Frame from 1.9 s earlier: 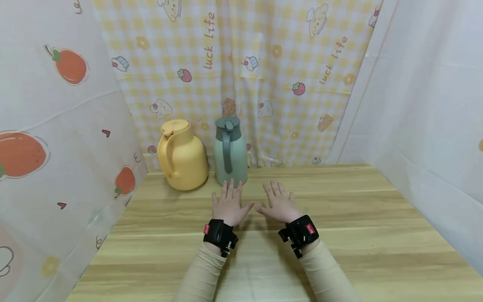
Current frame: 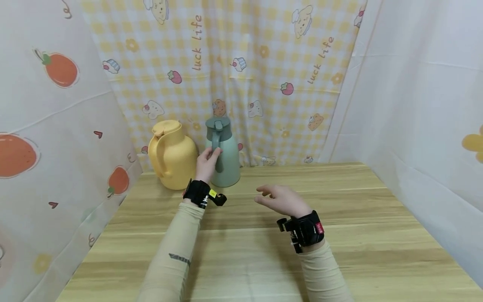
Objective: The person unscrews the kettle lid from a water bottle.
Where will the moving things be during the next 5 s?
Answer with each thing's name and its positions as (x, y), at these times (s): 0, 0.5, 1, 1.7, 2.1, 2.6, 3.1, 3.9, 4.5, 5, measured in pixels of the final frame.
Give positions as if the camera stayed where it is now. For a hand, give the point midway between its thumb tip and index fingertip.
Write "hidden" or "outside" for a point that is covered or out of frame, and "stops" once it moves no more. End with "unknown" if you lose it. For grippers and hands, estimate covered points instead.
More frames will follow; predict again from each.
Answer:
green thermos kettle: (223, 156) (223, 156) (225, 156) (225, 159) (227, 163) (231, 170) (237, 177) (241, 185) stops
gray-green kettle lid: (218, 122) (218, 122) (220, 123) (220, 125) (222, 129) (226, 135) (233, 142) (238, 148) stops
left hand: (216, 148) (215, 146) (214, 147) (215, 150) (217, 154) (218, 163) (221, 174) (224, 181) (233, 179) (228, 172)

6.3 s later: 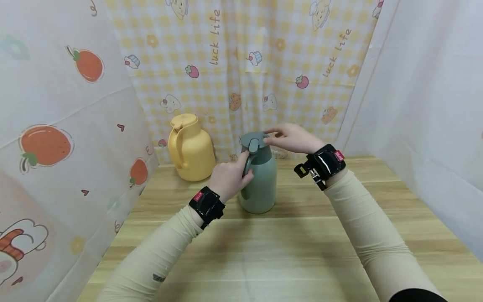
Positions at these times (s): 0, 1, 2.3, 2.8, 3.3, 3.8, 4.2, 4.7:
right hand: (261, 137) (251, 145) stops

